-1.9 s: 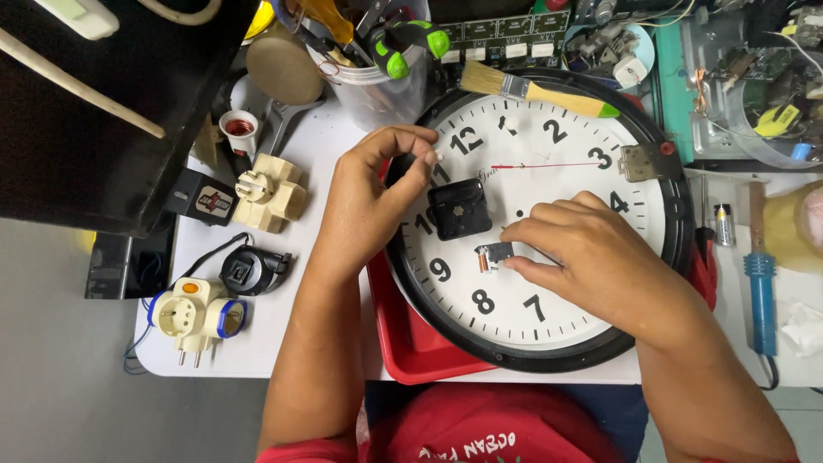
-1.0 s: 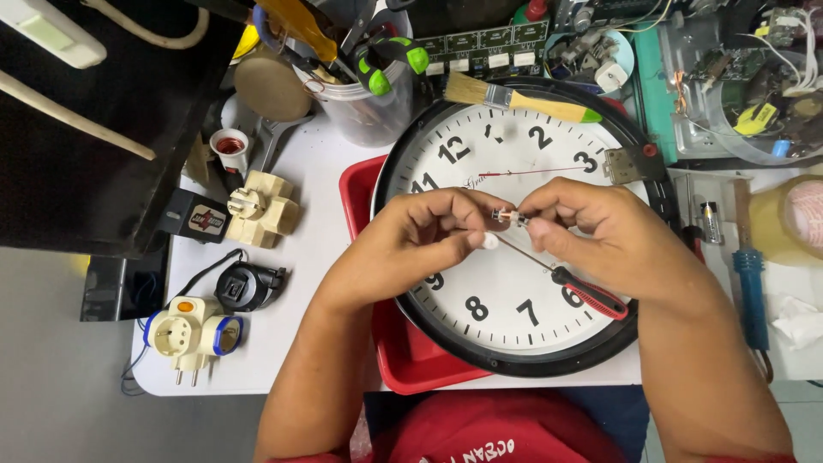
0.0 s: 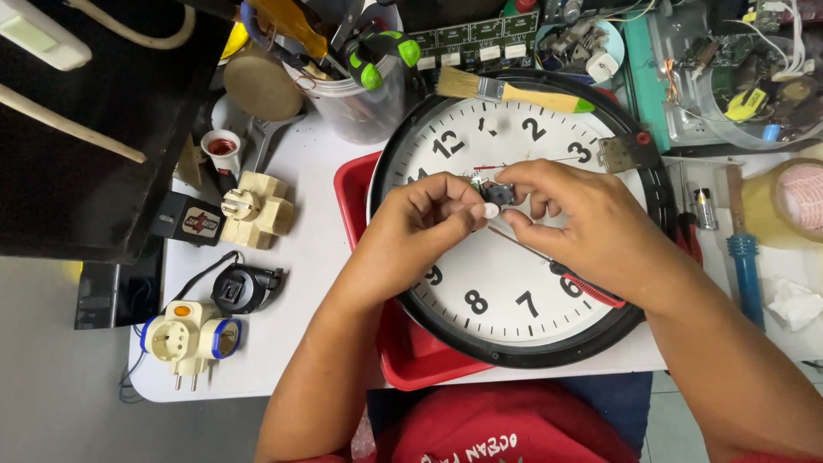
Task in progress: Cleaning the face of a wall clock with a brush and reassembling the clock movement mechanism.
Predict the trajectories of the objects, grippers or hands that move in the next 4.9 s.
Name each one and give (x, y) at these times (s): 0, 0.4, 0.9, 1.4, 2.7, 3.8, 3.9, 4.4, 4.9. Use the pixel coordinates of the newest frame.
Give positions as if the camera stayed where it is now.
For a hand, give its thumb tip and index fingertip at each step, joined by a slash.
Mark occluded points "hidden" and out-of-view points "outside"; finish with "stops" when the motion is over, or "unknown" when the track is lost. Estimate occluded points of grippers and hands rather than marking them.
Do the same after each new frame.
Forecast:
black coil and circuit board module: (495, 192) (493, 190) (478, 252) stops
small white plastic gear: (490, 211) (477, 209) (428, 172) (436, 180) (478, 205) (457, 175) stops
left hand: (483, 212)/(483, 215) (468, 209)/(469, 211) (419, 174)/(421, 175) (425, 181)/(428, 183) (471, 211)/(470, 207) (450, 181)/(446, 181) (446, 177)/(444, 176) (451, 176)/(446, 176) (454, 180)/(448, 178)
right hand: (510, 223)/(499, 181) (503, 210)/(497, 184) (492, 265)/(483, 245) (491, 267)/(481, 245) (493, 204)/(487, 198) (586, 235)/(583, 216) (583, 242)/(580, 221) (564, 238)/(564, 217) (540, 226)/(537, 219)

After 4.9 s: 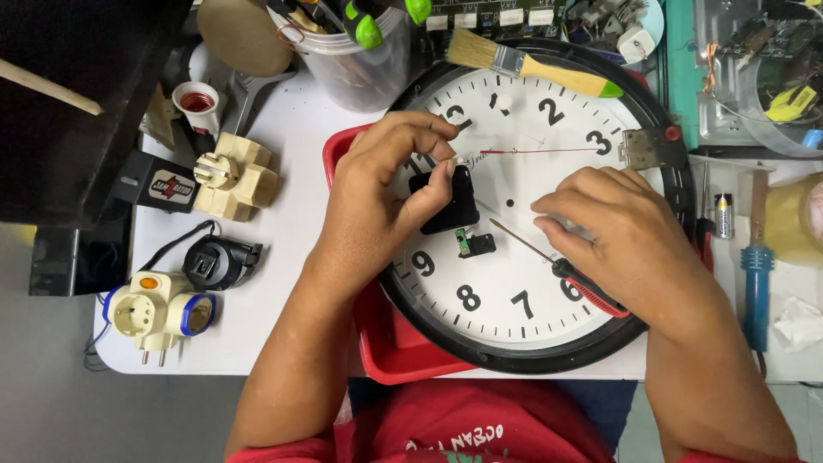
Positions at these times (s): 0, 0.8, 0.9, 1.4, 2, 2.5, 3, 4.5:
small white plastic gear: (460, 161) (466, 162) (467, 161) (466, 162) (465, 162) (464, 160) (438, 140) (436, 145)
tiny white rotor gear: hidden hidden hidden (579, 216) (599, 194) (605, 176) (550, 205) (482, 245)
left hand: (452, 167)/(446, 165) (455, 169)/(450, 169) (456, 168)/(450, 168) (455, 167)/(451, 169) (454, 168)/(450, 170) (454, 167)/(449, 167) (428, 149)/(424, 148) (424, 152)/(421, 151)
right hand: (542, 222)/(539, 215) (563, 202)/(559, 190) (568, 204)/(565, 193) (571, 235)/(582, 216) (607, 211)/(601, 194) (598, 182)/(601, 172) (549, 212)/(559, 209) (493, 250)/(486, 245)

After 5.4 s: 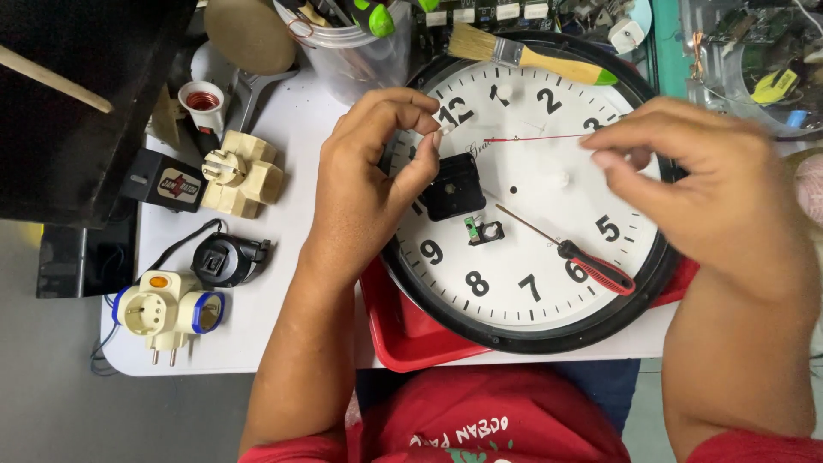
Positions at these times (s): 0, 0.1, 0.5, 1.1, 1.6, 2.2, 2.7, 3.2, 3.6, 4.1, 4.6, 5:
small white plastic gear: (445, 130) (444, 129) (442, 128) (445, 130) (448, 131) (468, 148) (516, 185) (530, 195) hidden hidden hidden hidden
white plastic gear with shaft: (562, 180) (562, 180) (562, 180) (559, 174) (519, 204) (527, 181) (604, 140) (604, 174) (604, 201) (590, 203) (567, 203) (561, 205)
left hand: (436, 138)/(430, 137) (435, 137)/(430, 136) (432, 134)/(429, 134) (438, 138)/(433, 137) (437, 141)/(431, 140) (459, 154)/(455, 152) (508, 190)/(504, 184) (524, 197)/(517, 198) (533, 210)/(536, 205) (521, 215)/(519, 207) (379, 213)/(382, 207) (380, 213)/(382, 206)
right hand: (593, 164)/(580, 149) (624, 135)/(618, 126) (577, 190)/(572, 171) (562, 186)/(557, 181) (532, 214)/(518, 204) (538, 184)/(526, 178) (606, 145)/(607, 130) (572, 168)/(547, 182) (545, 212)/(524, 204) (534, 218)/(515, 207) (516, 219)/(506, 211) (515, 224)/(503, 216)

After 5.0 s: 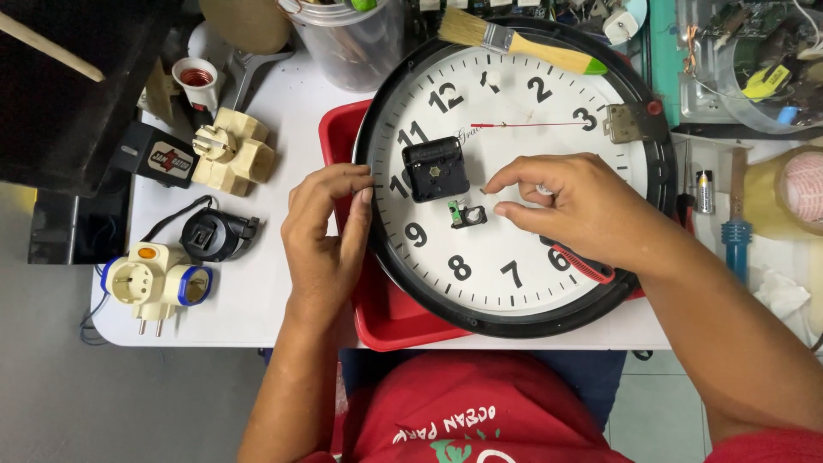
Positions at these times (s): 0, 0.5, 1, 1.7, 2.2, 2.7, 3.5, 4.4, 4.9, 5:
small white plastic gear: hidden hidden hidden hidden (501, 191) (485, 208) hidden (481, 214) stops
white plastic gear with shaft: (544, 189) (571, 162) (565, 183) (596, 193) hidden hidden hidden hidden hidden hidden
left hand: (367, 192)/(368, 185) (432, 211)/(429, 200) (566, 189)/(559, 182) (536, 180)/(534, 189) (445, 167)/(436, 164) (453, 229)/(442, 199) (461, 223)/(447, 196) stops
right hand: (502, 209)/(491, 202) (579, 175)/(557, 164) (573, 179)/(558, 192) (538, 190)/(545, 169) (511, 205)/(508, 187) (495, 217)/(484, 202) (515, 224)/(513, 206) (491, 222)/(481, 205) stops

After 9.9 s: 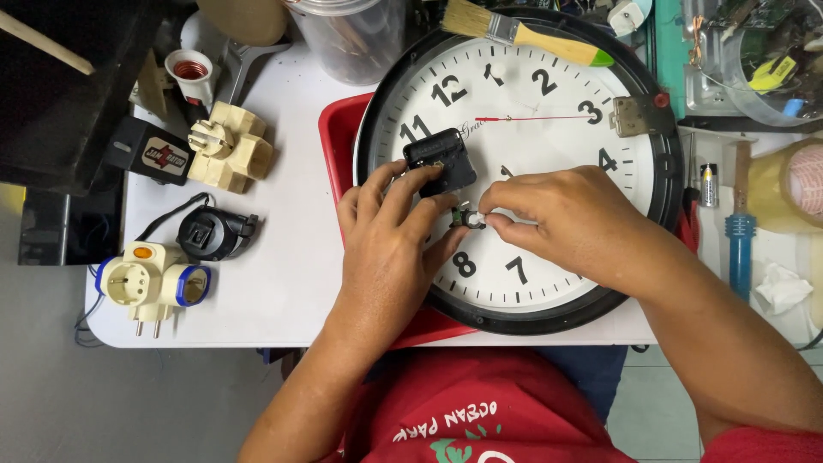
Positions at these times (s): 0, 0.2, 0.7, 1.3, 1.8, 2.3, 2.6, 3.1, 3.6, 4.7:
white plastic gear with shaft: hidden hidden hidden (567, 182) (581, 167) (568, 148) (577, 147) (625, 154) (623, 161) (557, 219)
left hand: (465, 223)/(452, 197) (464, 222)/(452, 196) (465, 225)/(452, 197) (455, 216)/(440, 202) (444, 208)/(430, 195) (428, 148)/(413, 136) (420, 138)/(409, 129) (430, 152)/(426, 143) (399, 199)/(398, 195) (425, 237)/(422, 233)
right hand: (492, 219)/(492, 217) (491, 219)/(490, 216) (558, 205)/(541, 176) (540, 196)/(549, 179) (579, 181)/(560, 157) (573, 165)/(575, 137) (585, 160)/(578, 137) (637, 163)/(636, 150) (642, 168)/(639, 157) (564, 226)/(562, 218)

